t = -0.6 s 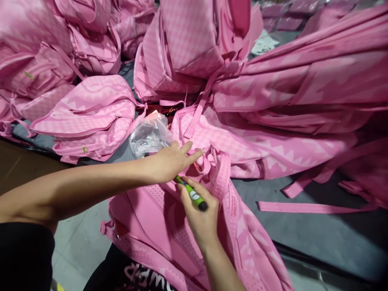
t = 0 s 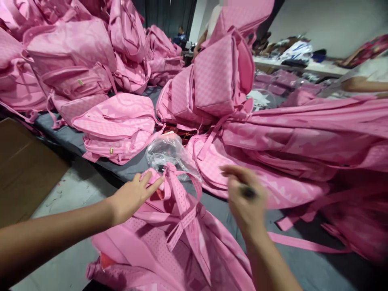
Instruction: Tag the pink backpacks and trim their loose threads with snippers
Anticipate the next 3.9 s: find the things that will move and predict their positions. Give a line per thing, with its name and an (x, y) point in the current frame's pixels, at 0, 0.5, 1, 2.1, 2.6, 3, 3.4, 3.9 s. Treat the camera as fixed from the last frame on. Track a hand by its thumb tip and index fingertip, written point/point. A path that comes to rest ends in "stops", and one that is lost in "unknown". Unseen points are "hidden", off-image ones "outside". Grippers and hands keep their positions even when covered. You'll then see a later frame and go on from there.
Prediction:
green thread snippers: (244, 189) (172, 164) (166, 159) (199, 167) (189, 226) (192, 226) (147, 199) (139, 200)
pink patterned backpack: (173, 242) (160, 214) (159, 209) (162, 231) (162, 238) (163, 243) (163, 238) (161, 230)
black tag with pink logo: hidden hidden hidden (177, 166) (163, 203) (163, 215) (137, 195) hidden
left hand: (128, 196)/(163, 179) (123, 186)/(150, 175) (125, 187)/(150, 174) (122, 188)/(150, 170) unknown
right hand: (221, 180)/(215, 175) (172, 166)/(170, 157) (166, 159)/(166, 154) (172, 165)/(177, 165) (170, 222)/(163, 206) (172, 213)/(174, 201) (153, 199)/(145, 198) (141, 200)/(142, 202)

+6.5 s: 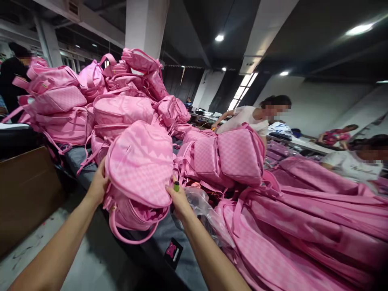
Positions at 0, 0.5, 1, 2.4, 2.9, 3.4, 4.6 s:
green thread snippers: (176, 187) (166, 181) (248, 279) hidden outside hidden outside
pink patterned backpack: (139, 178) (141, 165) (162, 178) stops
pink patterned backpack: (273, 255) (273, 255) (292, 264) outside hidden outside outside
right hand: (167, 182)/(167, 176) (162, 181)/(161, 178) (255, 285)/(246, 253) unknown

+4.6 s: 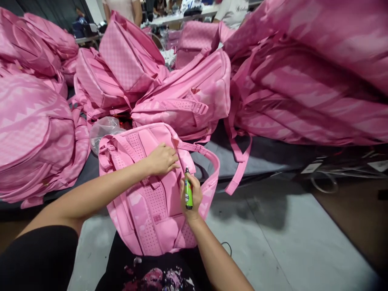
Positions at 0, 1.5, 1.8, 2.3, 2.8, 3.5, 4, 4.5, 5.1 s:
green thread snippers: (188, 191) (192, 170) (193, 169) (192, 164) (193, 165) (188, 168) hidden hidden (172, 214)
pink patterned backpack: (152, 190) (144, 176) (142, 175) (141, 173) (142, 172) (148, 181) (153, 171) (161, 194) (163, 211)
left hand: (180, 168)/(173, 163) (173, 170)/(169, 169) (172, 168)/(170, 170) (172, 167)/(169, 167) (172, 166)/(170, 166) (173, 165)/(172, 166) (167, 163)/(167, 156) (168, 180)/(164, 175) (158, 174)/(159, 152)
right hand: (181, 182)/(185, 174) (178, 165)/(180, 166) (177, 164)/(180, 166) (176, 162)/(178, 166) (177, 162)/(179, 166) (176, 165)/(179, 166) unknown

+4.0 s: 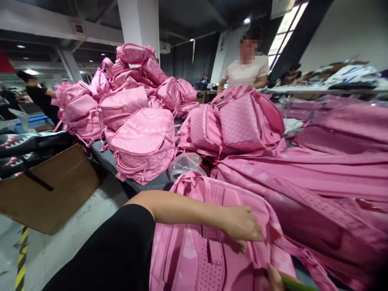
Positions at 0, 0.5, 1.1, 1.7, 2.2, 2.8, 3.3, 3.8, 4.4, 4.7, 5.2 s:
green thread snippers: hidden hidden outside outside (242, 281) outside (243, 245) (245, 249) (246, 249) (240, 268) (224, 265)
pink patterned backpack: (218, 238) outside outside outside outside outside outside outside outside outside outside
left hand: (247, 251)/(250, 240) outside/(265, 280) (227, 252)/(243, 228) (220, 247)/(253, 236) (218, 244)/(244, 224) (219, 243)/(242, 221) (215, 241)/(239, 217) (213, 233)/(234, 220) stops

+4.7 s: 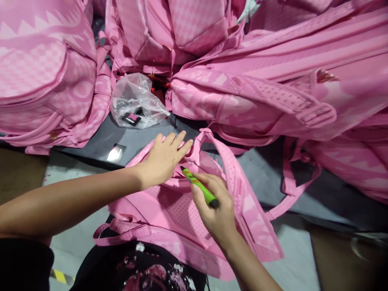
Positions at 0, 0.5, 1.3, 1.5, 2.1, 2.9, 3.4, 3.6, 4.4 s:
green thread snippers: (200, 188) (186, 189) (186, 189) (187, 190) (185, 192) (177, 192) (175, 188) (174, 189) (163, 186)
pink patterned backpack: (188, 209) (186, 207) (187, 209) (189, 209) (195, 214) (205, 216) (206, 214) (205, 213) (204, 210)
left hand: (174, 162)/(191, 142) (173, 161)/(192, 141) (174, 163)/(191, 142) (174, 162)/(191, 142) (160, 164)/(189, 142) (154, 165)/(184, 141) (146, 160)/(175, 134) (144, 160)/(174, 135) (144, 161)/(163, 130)
right hand: (195, 187)/(194, 177) (182, 185)/(180, 178) (179, 185)/(177, 180) (181, 186)/(179, 180) (181, 188)/(178, 183) (169, 192)/(161, 187) (169, 187)/(165, 177) (167, 187)/(163, 177) (157, 183)/(152, 173)

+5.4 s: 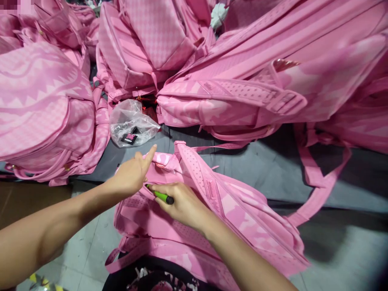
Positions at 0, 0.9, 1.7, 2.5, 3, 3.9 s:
green thread snippers: (160, 195) (159, 197) (157, 197) (153, 139) (158, 153) (170, 190)
pink patterned backpack: (206, 218) (207, 219) (207, 219) (170, 204) (155, 196) (144, 252)
black tag with pink logo: hidden hidden hidden (107, 143) (128, 140) (126, 197)
left hand: (143, 176)/(153, 148) (143, 176)/(152, 149) (142, 176)/(153, 149) (149, 177)/(161, 153) (154, 180)/(158, 157) (142, 188)/(138, 188)
right hand: (157, 200)/(144, 194) (155, 201)/(145, 197) (156, 201)/(146, 196) (143, 137)/(138, 133) (138, 138)/(139, 142) (151, 185)/(153, 181)

